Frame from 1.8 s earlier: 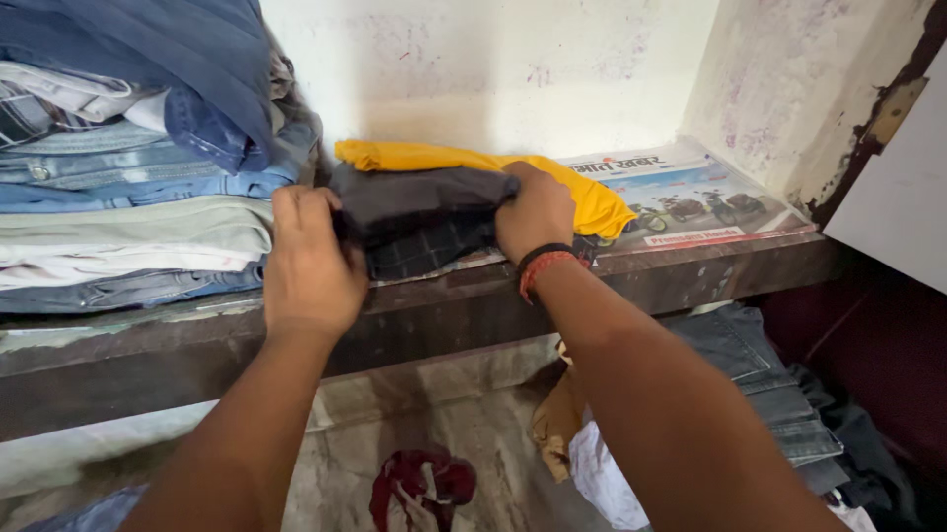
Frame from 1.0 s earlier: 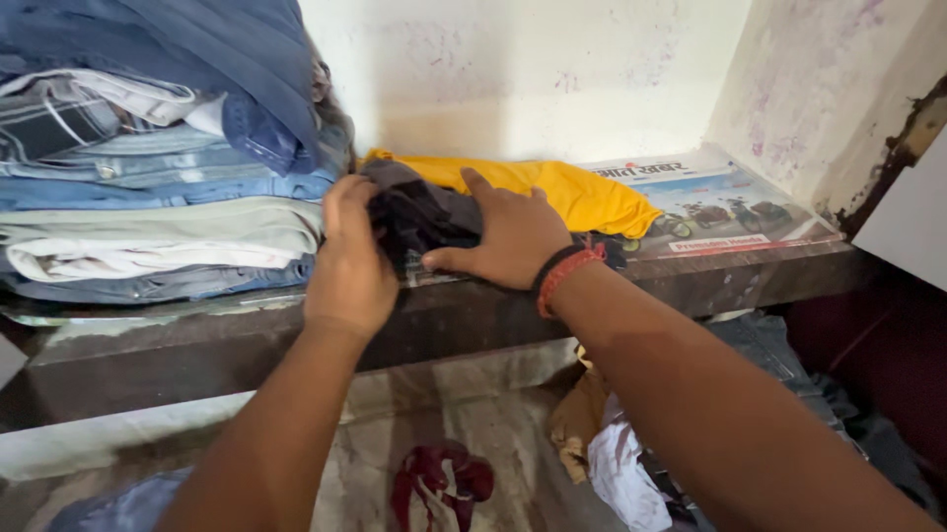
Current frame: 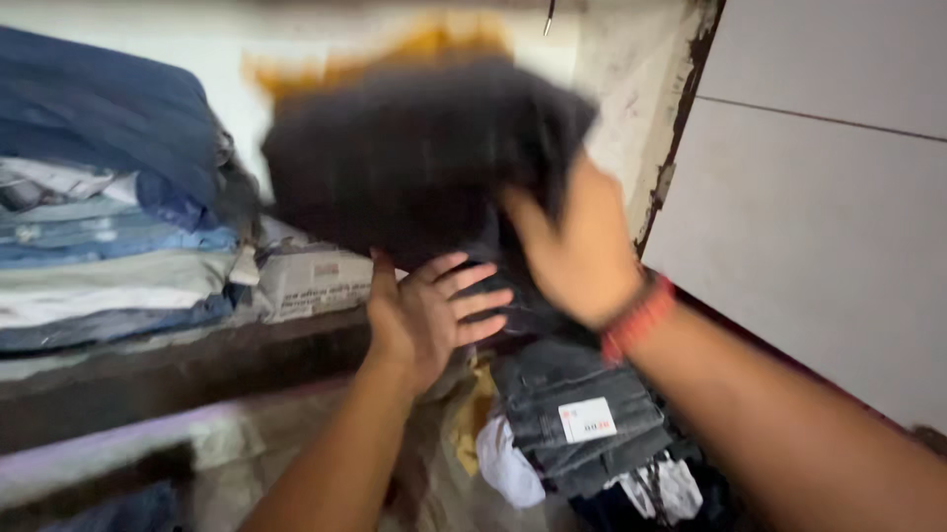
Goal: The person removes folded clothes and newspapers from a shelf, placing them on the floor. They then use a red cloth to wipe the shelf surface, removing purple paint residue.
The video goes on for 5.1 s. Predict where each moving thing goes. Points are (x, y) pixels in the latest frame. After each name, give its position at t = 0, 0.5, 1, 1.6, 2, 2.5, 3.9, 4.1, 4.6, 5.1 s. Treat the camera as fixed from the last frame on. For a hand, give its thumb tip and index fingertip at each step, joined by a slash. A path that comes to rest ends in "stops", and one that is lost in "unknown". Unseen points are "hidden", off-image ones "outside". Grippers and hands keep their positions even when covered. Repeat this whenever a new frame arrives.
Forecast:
stack of yellow and dark folded clothes: (426, 155) (605, 444) (698, 518) outside outside outside outside outside outside outside
left hand: (477, 307)/(472, 279) (600, 391)/(647, 365) (652, 464)/(624, 452) outside/(641, 521) (781, 520)/(733, 467) outside outside outside outside outside
right hand: (508, 188)/(519, 133) (811, 410)/(684, 407) (764, 492)/(750, 437) outside outside/(847, 529) outside outside outside outside outside

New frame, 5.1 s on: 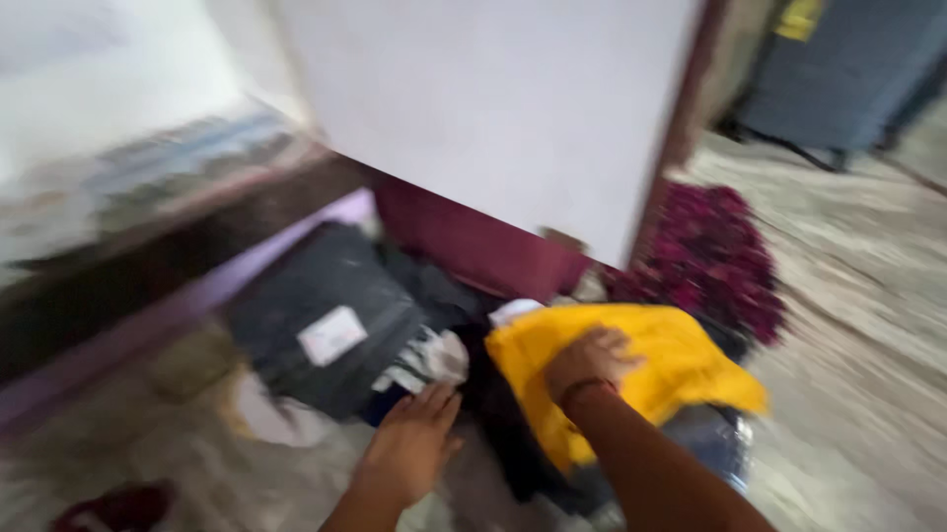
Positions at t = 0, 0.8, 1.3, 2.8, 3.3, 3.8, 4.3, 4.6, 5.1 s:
right hand: (569, 348)/(602, 321) outside unknown

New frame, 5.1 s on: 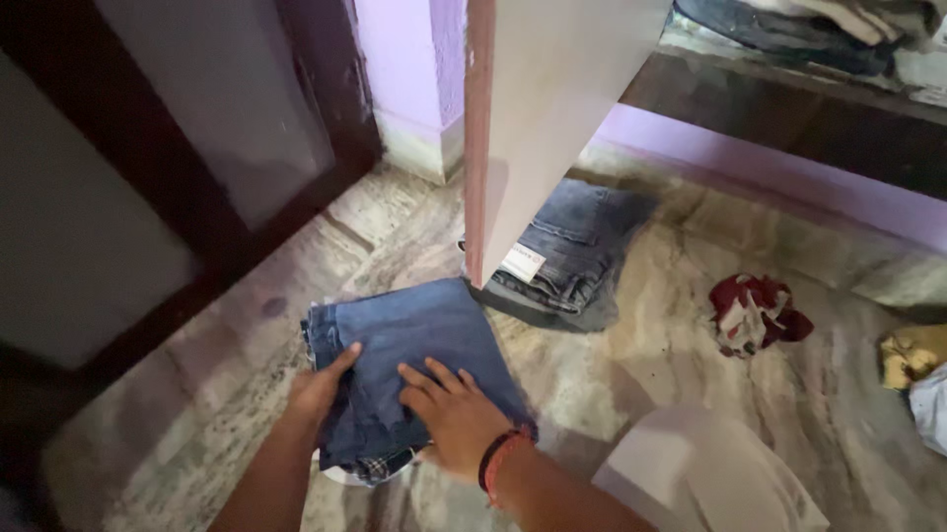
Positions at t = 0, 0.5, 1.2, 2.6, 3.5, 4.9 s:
stack of light blue jeans and beige trousers: (821, 15) hidden hidden outside outside outside
left hand: (357, 343)/(349, 366) (377, 340)/(377, 326) (409, 371)/(387, 332) (773, 21)/outside (770, 14)/outside (744, 56)/(762, 54)
right hand: (427, 446)/(404, 400) (455, 361)/(448, 347) (498, 344)/(478, 347) (833, 61)/outside (830, 34)/outside (911, 36)/outside

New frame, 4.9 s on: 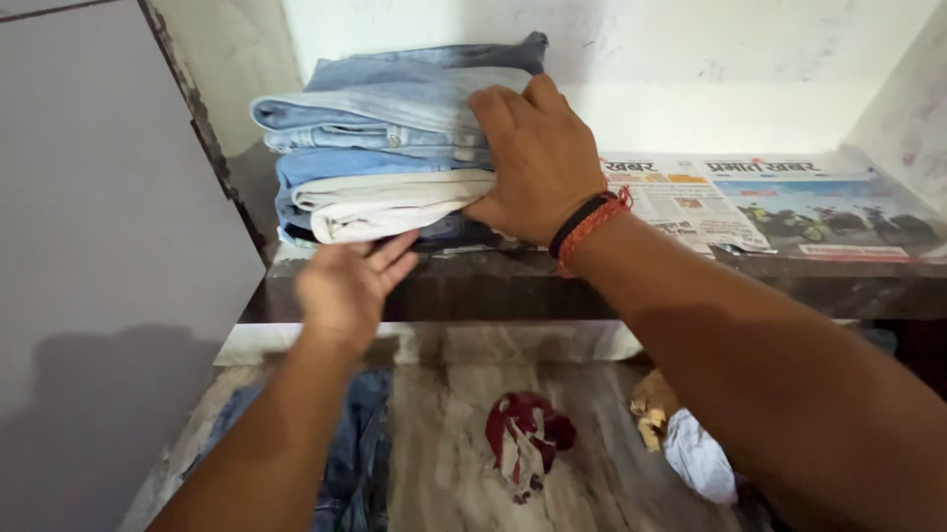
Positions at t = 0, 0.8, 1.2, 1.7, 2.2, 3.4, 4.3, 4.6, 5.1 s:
stack of light blue jeans and beige trousers: (407, 148) (448, 186) (470, 236) outside hidden hidden hidden hidden hidden
stack of dark faded jeans: (444, 233) (444, 233) (444, 233) (444, 233) (444, 233) (444, 233) (444, 233) (391, 170) (414, 169)
left hand: (340, 229)/(371, 213) (372, 169)/(384, 193) (343, 201)/(382, 194) outside/(262, 519) outside outside (346, 354)/(332, 328) (350, 186)/(318, 148) (349, 159)/(307, 173)
right hand: (469, 197)/(476, 108) (572, 169)/(565, 178) (641, 210)/(638, 220) (548, 453)/(509, 433) outside outside (465, 310)/(476, 278) (473, 190)/(494, 171) (463, 180)/(494, 166)

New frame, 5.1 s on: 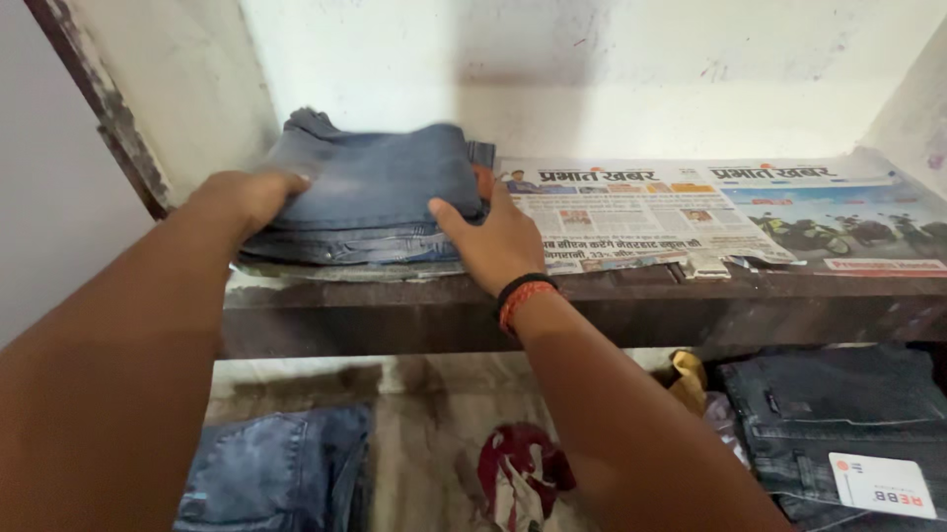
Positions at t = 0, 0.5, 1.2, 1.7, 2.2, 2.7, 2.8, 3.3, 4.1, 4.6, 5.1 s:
stack of dark faded jeans: (377, 192) (386, 185) (434, 146) (415, 36) outside hidden hidden hidden hidden hidden hidden
left hand: (304, 183)/(261, 200) (304, 122)/(275, 143) (399, 90)/(338, 46) outside outside/(21, 385) unknown
right hand: (432, 205)/(471, 185) (400, 268)/(452, 180) (472, 235)/(495, 166) (554, 146)/(553, 25) outside/(494, 442) outside outside unknown

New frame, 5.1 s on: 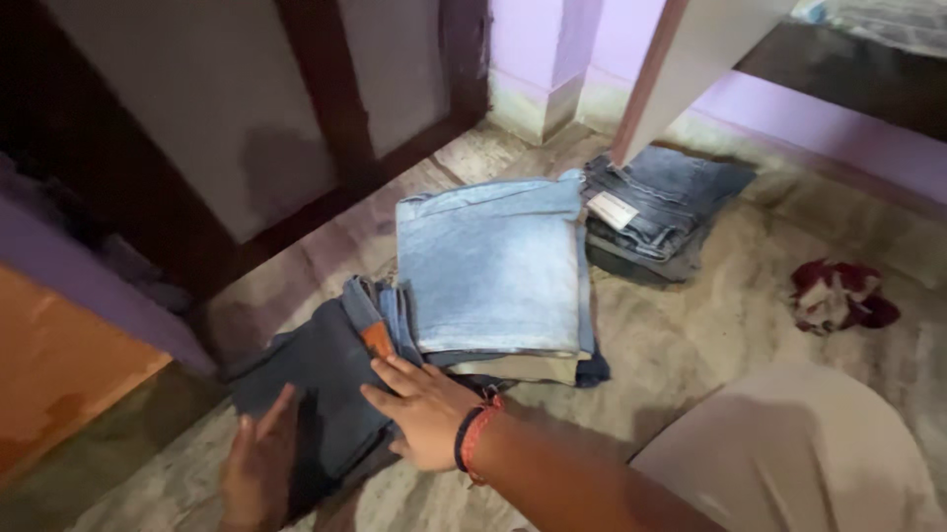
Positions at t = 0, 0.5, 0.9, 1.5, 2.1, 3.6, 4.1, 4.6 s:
stack of dark faded jeans: (326, 392) (355, 400) (355, 400) (355, 400) (355, 400) hidden hidden hidden
left hand: (243, 422)/(291, 399) (228, 416)/(300, 397) (172, 363)/(243, 353) (250, 292)/(299, 292) (594, 172)/(595, 179) outside stops
right hand: (395, 451)/(367, 390) (383, 412)/(381, 375) (393, 317)/(379, 325) (435, 304)/(419, 308) (800, 184)/(751, 184) outside outside outside

